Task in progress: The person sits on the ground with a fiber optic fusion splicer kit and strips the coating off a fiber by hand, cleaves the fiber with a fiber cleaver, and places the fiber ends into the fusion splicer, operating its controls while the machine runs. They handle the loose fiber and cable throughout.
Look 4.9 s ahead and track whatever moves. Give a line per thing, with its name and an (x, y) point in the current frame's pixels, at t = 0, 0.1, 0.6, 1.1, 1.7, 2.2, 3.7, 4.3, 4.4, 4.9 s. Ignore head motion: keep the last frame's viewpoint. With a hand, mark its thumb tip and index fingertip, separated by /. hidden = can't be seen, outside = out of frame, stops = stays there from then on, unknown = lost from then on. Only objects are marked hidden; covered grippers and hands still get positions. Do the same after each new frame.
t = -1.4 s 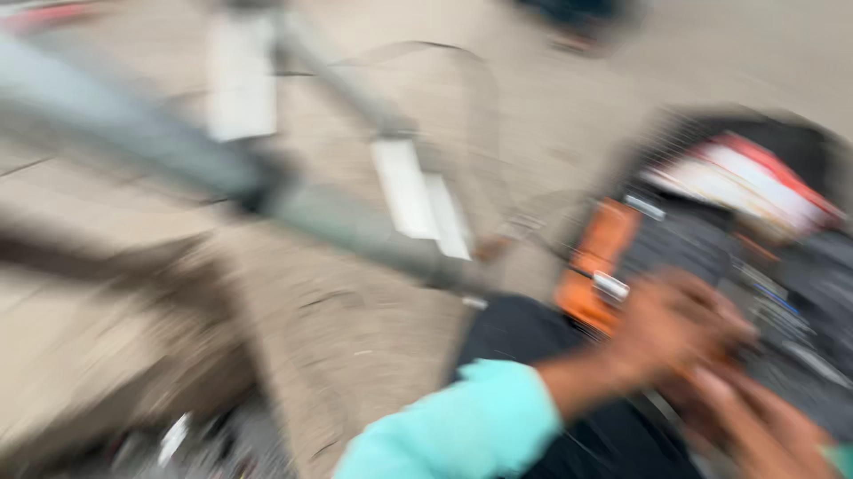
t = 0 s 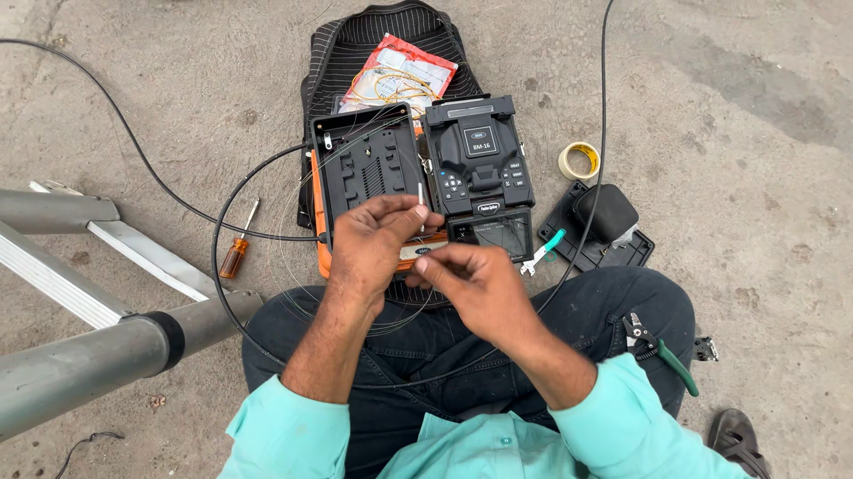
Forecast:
optical fiber with clear splice sleeve: (421, 204) (411, 199) (421, 166) (430, 166) (436, 166) (435, 165) (439, 157) (466, 152) (470, 152) (483, 152)
black fusion splicer wind cover: (480, 146) (480, 146) (480, 146) (481, 148) (488, 202) stops
left hand: (418, 213)/(420, 206) (410, 202)/(410, 196) (409, 169)/(408, 164) (419, 169)/(419, 163) (425, 170)/(426, 162) (423, 170)/(426, 162) (426, 159)/(431, 149) (452, 156)/(457, 143) (457, 155)/(461, 143) (469, 157)/(470, 146)
right hand: (419, 266)/(409, 265) (419, 290)/(415, 286) (411, 323)/(436, 311) (475, 169)/(471, 114) (502, 228)/(494, 158) (496, 172)/(491, 155) (499, 169)/(494, 152) (504, 162)/(503, 149) (505, 161)/(503, 149) (497, 164)/(496, 151)

